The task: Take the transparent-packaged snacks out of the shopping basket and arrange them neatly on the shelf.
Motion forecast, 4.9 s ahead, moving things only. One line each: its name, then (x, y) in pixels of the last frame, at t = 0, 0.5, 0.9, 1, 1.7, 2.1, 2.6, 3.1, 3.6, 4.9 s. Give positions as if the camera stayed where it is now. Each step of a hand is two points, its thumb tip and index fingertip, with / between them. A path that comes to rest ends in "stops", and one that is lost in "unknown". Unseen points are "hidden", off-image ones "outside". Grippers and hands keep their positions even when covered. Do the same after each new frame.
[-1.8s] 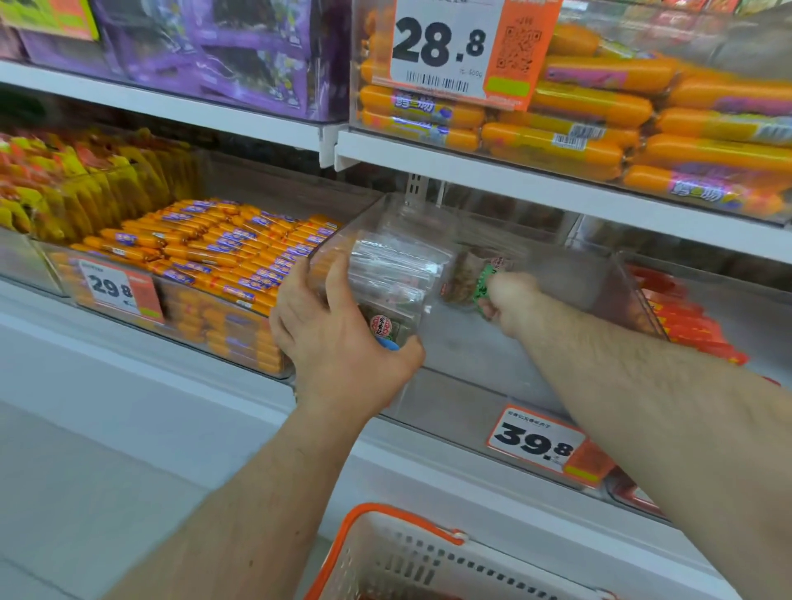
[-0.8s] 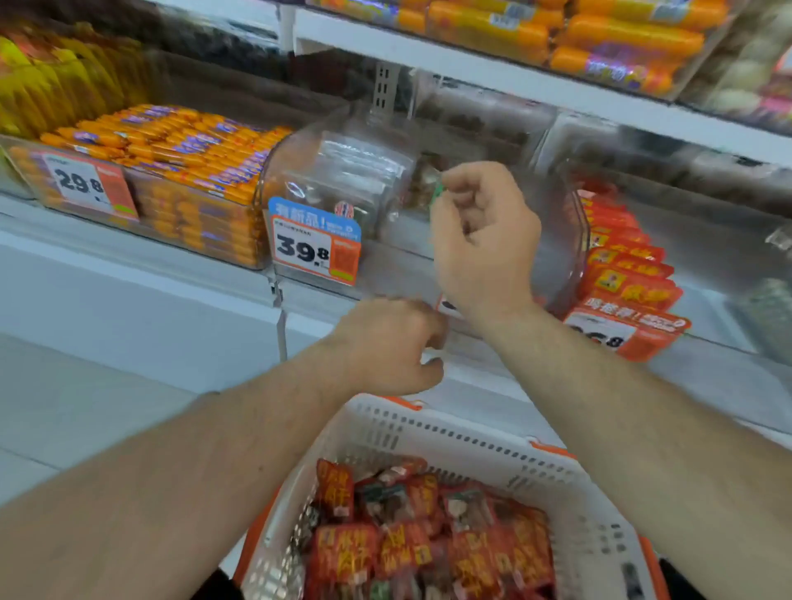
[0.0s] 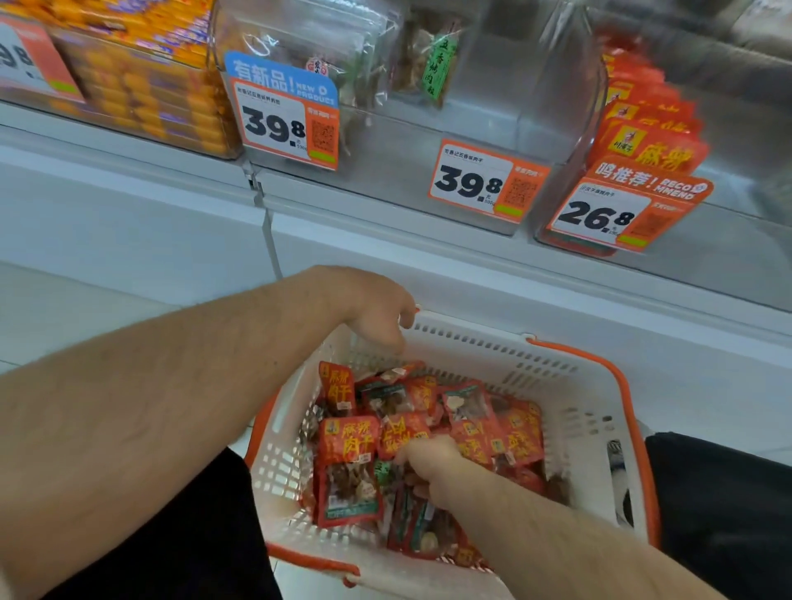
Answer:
clear snack pouch with green label: (386, 475) (408, 474) (480, 391) (461, 365) (425, 245) (455, 47) (448, 56) (431, 60) (424, 66) (425, 66)
left hand: (405, 343)/(412, 318) (408, 350)/(416, 322) (461, 340)/(448, 319) (462, 335)/(449, 332) (431, 117)/(417, 127) (329, 46)/outside (361, 88)/outside (359, 85)/outside (361, 88)/outside (400, 371)/(409, 350)
right hand: (398, 466)/(406, 462) (417, 448)/(419, 439) (478, 353)/(468, 355) (470, 323)/(465, 323) (433, 242)/(440, 225) (485, 51)/(496, 53) (452, 37)/(476, 49) (437, 45)/(449, 77) (429, 75)/(445, 80) (400, 448)/(405, 449)

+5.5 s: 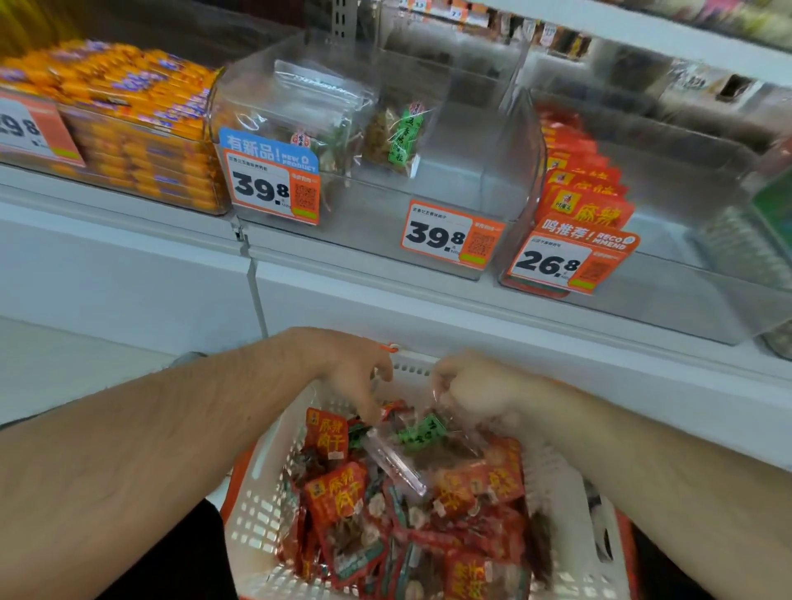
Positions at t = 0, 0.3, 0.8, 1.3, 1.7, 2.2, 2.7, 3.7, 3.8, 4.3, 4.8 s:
clear snack pouch with green label: (423, 448) (407, 390) (372, 344) (404, 247) (420, 122) (402, 131) (388, 141) stops
left hand: (383, 421)/(393, 371) (355, 373)/(361, 359) (388, 281)/(395, 283) (274, 88)/(265, 55) (343, 152)/(227, 81) (342, 155)/(227, 82) (341, 162)/(228, 86) (365, 378)/(363, 351) (366, 384)/(365, 358) (378, 380)/(380, 359) (397, 381)/(396, 357)
right hand: (454, 401)/(438, 405) (452, 371)/(450, 359) (397, 345)/(409, 314) (419, 244)/(418, 249) (426, 112)/(432, 120) (400, 127)/(415, 138) (394, 133)/(410, 141) (404, 380)/(401, 382) (404, 428)/(396, 428) (372, 441)/(378, 451) (360, 452)/(372, 457)

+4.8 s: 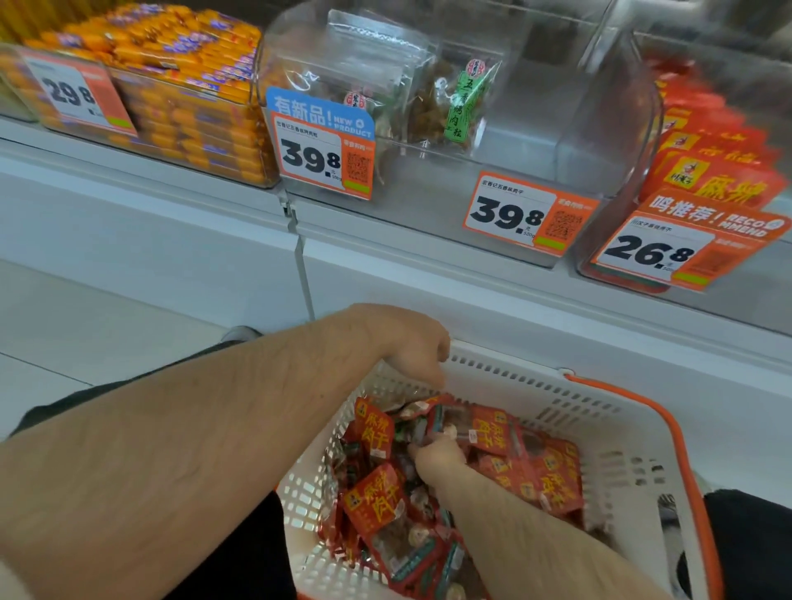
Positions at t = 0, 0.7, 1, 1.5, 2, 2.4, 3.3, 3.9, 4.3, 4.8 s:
clear snack pouch with green label: hidden (462, 422) (460, 399) (502, 222) (501, 176) (515, 155) (454, 116) (449, 108) stops
left hand: (449, 378)/(447, 350) (491, 389)/(493, 363) (497, 354)/(491, 326) (457, 178)/(433, 180) (466, 177)/(451, 180) (460, 139)/(444, 178) (395, 120)/(264, 18) (454, 116)/(393, 23) (478, 371)/(483, 355) (461, 457)/(460, 437)
right hand: (402, 443)/(414, 448) (498, 372)/(513, 368) (493, 338)/(499, 331) (547, 274)/(519, 277) (547, 185)/(547, 204) (523, 127)/(520, 149) (462, 98)/(484, 117) (477, 86)/(493, 105) (514, 210)/(506, 208) (474, 477)/(468, 481)

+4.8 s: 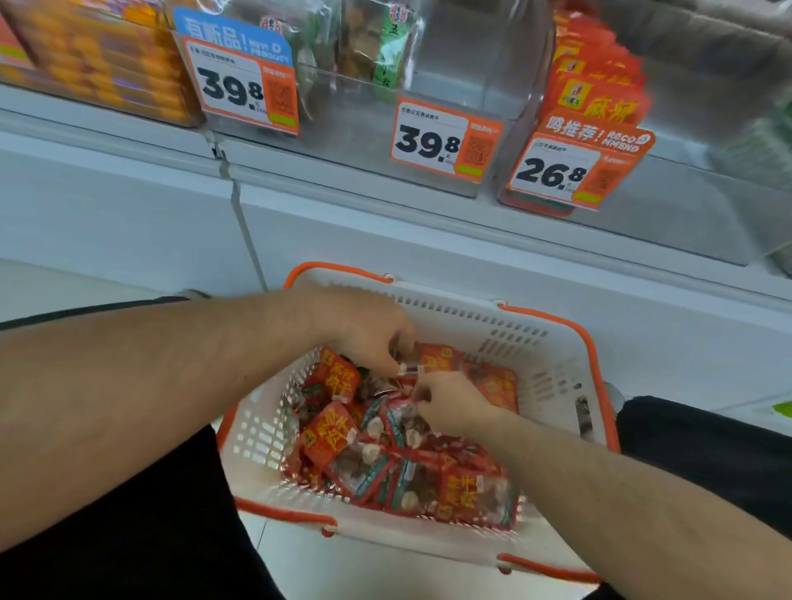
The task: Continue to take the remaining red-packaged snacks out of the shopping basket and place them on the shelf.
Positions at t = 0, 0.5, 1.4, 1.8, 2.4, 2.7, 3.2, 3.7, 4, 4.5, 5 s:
red snack packet with yellow lettering: hidden hidden (391, 348) (440, 212) (659, 143) (729, 63) (633, 58) (619, 51) (618, 48) (621, 43) (635, 39)
left hand: (400, 371)/(401, 358) (367, 348)/(362, 332) (397, 321)/(394, 304) (405, 208)/(434, 186) (596, 91)/(572, 93) outside (559, 38)/(565, 1) (558, 31)/outside (559, 31)/outside (561, 29)/outside (605, 167)/(600, 160)
right hand: (420, 399)/(415, 404) (281, 441)/(311, 435) (401, 299)/(396, 300) (483, 236)/(479, 231) (683, 130)/(701, 137) (747, 57)/(780, 52) (633, 72)/(645, 62) (598, 65)/(606, 83) (618, 66)/(613, 82) (610, 55)/(620, 72) (673, 93)/(666, 108)

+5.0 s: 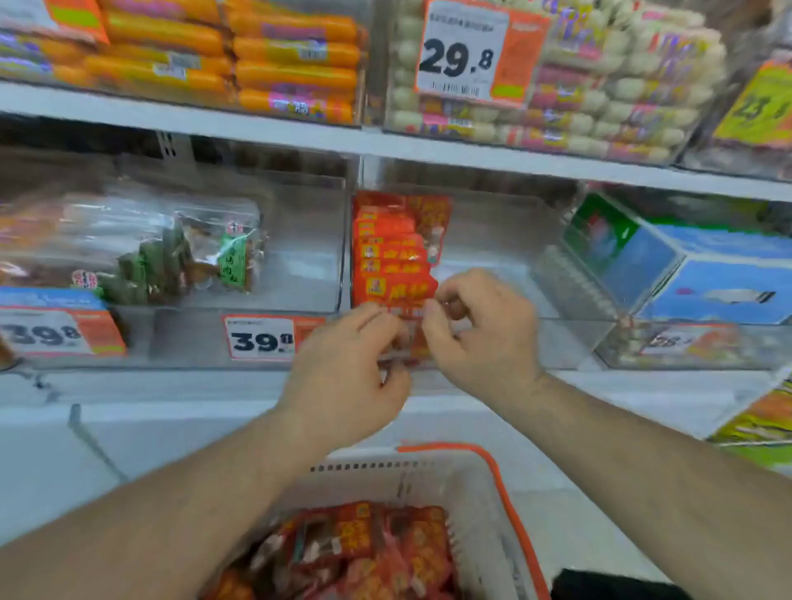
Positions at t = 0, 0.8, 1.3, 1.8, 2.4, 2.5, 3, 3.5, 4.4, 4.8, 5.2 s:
red snack packet with yellow lettering: hidden (369, 586) (374, 553) (412, 430) (484, 245) (468, 247) (435, 231) (432, 226) (433, 218) stops
left hand: (403, 360)/(403, 347) (353, 555)/(363, 538) (371, 526)/(354, 454) (409, 403)/(412, 392) (415, 259)/(396, 217) (411, 260)/(393, 217) (405, 258)/(393, 224) (404, 257)/(394, 224) (428, 403)/(434, 386) (386, 591)/(391, 583) (373, 599)/(380, 596)
right hand: (434, 295)/(438, 301) outside/(382, 598) (394, 510)/(397, 503) (422, 432)/(423, 433) (488, 243)/(492, 248) (477, 239)/(480, 246) (444, 234)/(445, 246) (434, 238)/(430, 247) (454, 333)/(446, 343) (427, 579)/(434, 579) outside

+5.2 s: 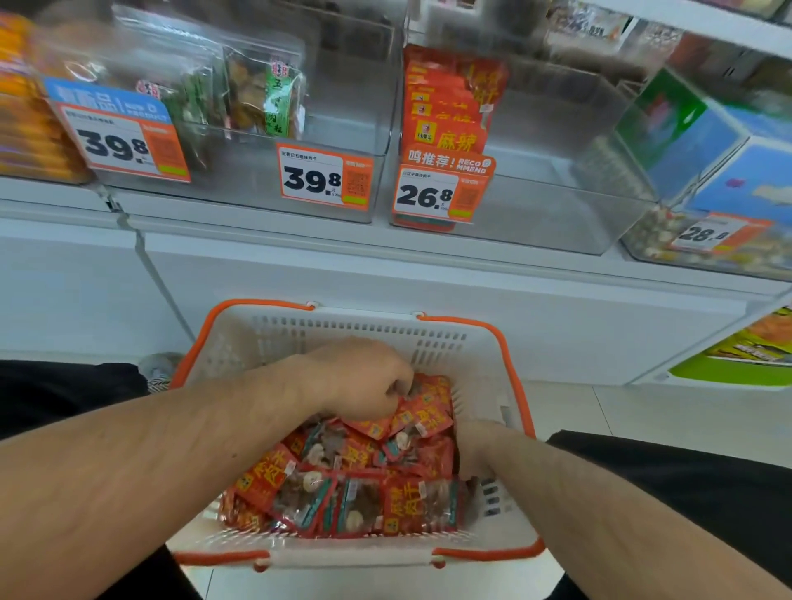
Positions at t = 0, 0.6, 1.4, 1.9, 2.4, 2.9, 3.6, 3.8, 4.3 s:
clear snack pouch with green label: hidden (405, 313) (285, 89) (277, 103) (264, 113) (264, 100) stops
red snack packet with yellow lettering: hidden hidden hidden hidden hidden hidden (418, 397) (417, 406) (439, 350)
left hand: (397, 392)/(401, 395) (386, 283)/(390, 277) (161, 48)/outside (224, 115)/(88, 10) (222, 112)/outside (240, 106)/(186, 28) (355, 372)/(343, 369) (354, 377)/(349, 372) (408, 337)/(394, 304)
right hand: (457, 467)/(441, 436) (436, 244)/(425, 289) (331, 103)/(335, 107) (311, 111)/(313, 115) (299, 117)/(296, 115) (291, 48)/(289, 33) (395, 421)/(407, 420) (402, 419)/(428, 406) (452, 332)/(458, 328)

